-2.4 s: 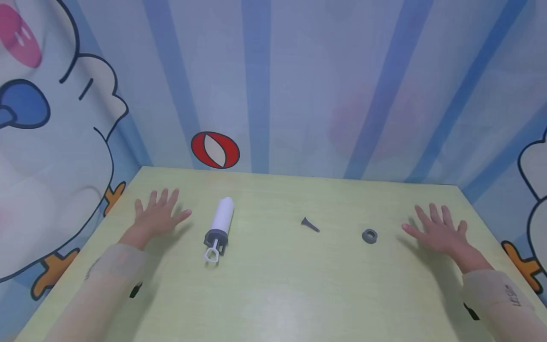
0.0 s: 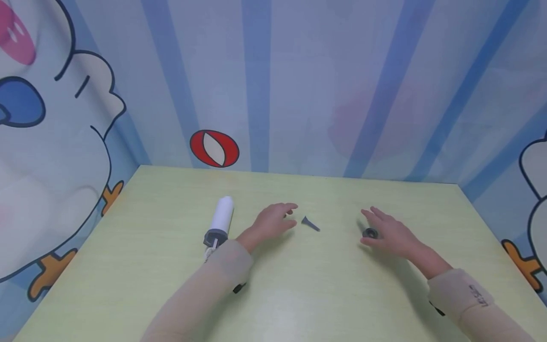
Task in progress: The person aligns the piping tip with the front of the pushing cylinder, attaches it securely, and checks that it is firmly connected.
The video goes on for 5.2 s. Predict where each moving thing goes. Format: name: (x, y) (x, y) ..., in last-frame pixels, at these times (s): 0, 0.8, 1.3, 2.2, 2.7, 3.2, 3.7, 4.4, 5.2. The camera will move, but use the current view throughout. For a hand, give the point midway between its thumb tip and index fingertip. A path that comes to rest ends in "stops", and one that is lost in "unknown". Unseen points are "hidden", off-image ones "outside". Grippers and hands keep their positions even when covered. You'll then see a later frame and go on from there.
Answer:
long gray piping tip: (309, 223) (309, 223) (311, 224) (313, 219) (311, 215) (314, 213) (317, 215) (318, 219) (322, 225)
gray coupler ring: (370, 234) (370, 234) (369, 234) (370, 232) (366, 228) (355, 219) (341, 219) (327, 221) (316, 224)
left hand: (295, 210) (303, 213) (305, 216) (306, 211) (304, 207) (305, 207) (308, 208) (311, 213) (309, 218)
right hand: (355, 221) (358, 226) (358, 227) (360, 229) (357, 223) (347, 216) (334, 216) (320, 218) (310, 221)

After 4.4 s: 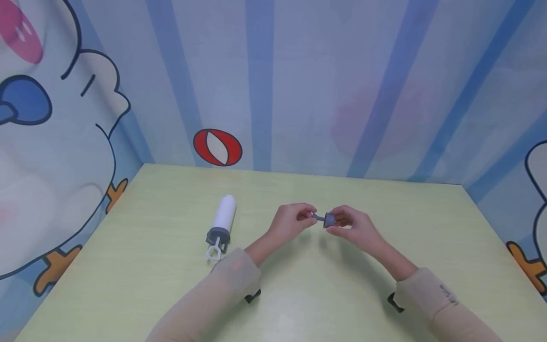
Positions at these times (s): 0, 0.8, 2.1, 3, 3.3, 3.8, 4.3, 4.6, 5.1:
long gray piping tip: (320, 219) (324, 224) (320, 230) (323, 228) stops
gray coupler ring: (329, 220) (318, 223) (312, 230) (315, 229) stops
left hand: (314, 213) (312, 217) (307, 224) (267, 211) (251, 206) (239, 202) (235, 201) (236, 201) (245, 203)
right hand: (323, 218) (312, 220) (306, 227) (309, 227) stops

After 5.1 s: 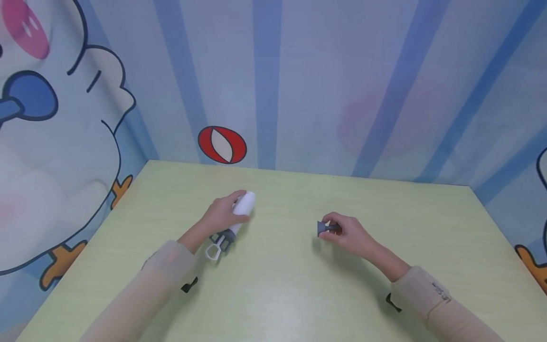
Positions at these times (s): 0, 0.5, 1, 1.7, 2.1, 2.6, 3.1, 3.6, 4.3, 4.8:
white icing syringe with plunger: (233, 221) (243, 227) (252, 236) (261, 243) (263, 243) (263, 244) (260, 246) (263, 239) stops
long gray piping tip: (329, 227) (328, 226) (322, 227) (312, 227) (310, 231) (309, 232) (307, 236) (310, 231) stops
gray coupler ring: (321, 228) (320, 227) (314, 228) (304, 229) (302, 232) (300, 234) (299, 238) (302, 233) stops
left hand: (249, 201) (260, 210) (271, 222) (281, 231) (283, 233) (283, 234) (281, 236) (283, 231) stops
right hand: (315, 226) (314, 225) (309, 225) (299, 227) (297, 230) (296, 231) (295, 234) (297, 229) stops

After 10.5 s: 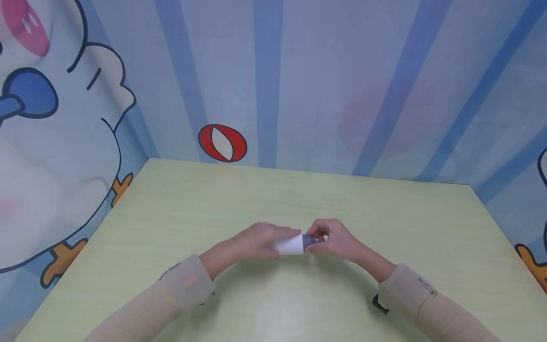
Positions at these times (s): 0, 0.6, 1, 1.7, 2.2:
white icing syringe with plunger: (268, 245) (269, 225) (271, 206) stops
long gray piping tip: (316, 240) (316, 222) (314, 207) (310, 211) (310, 211)
gray coupler ring: (308, 241) (307, 222) (305, 207) (302, 211) (302, 212)
left hand: (289, 238) (288, 221) (288, 205) stops
right hand: (303, 239) (301, 220) (301, 205) stops

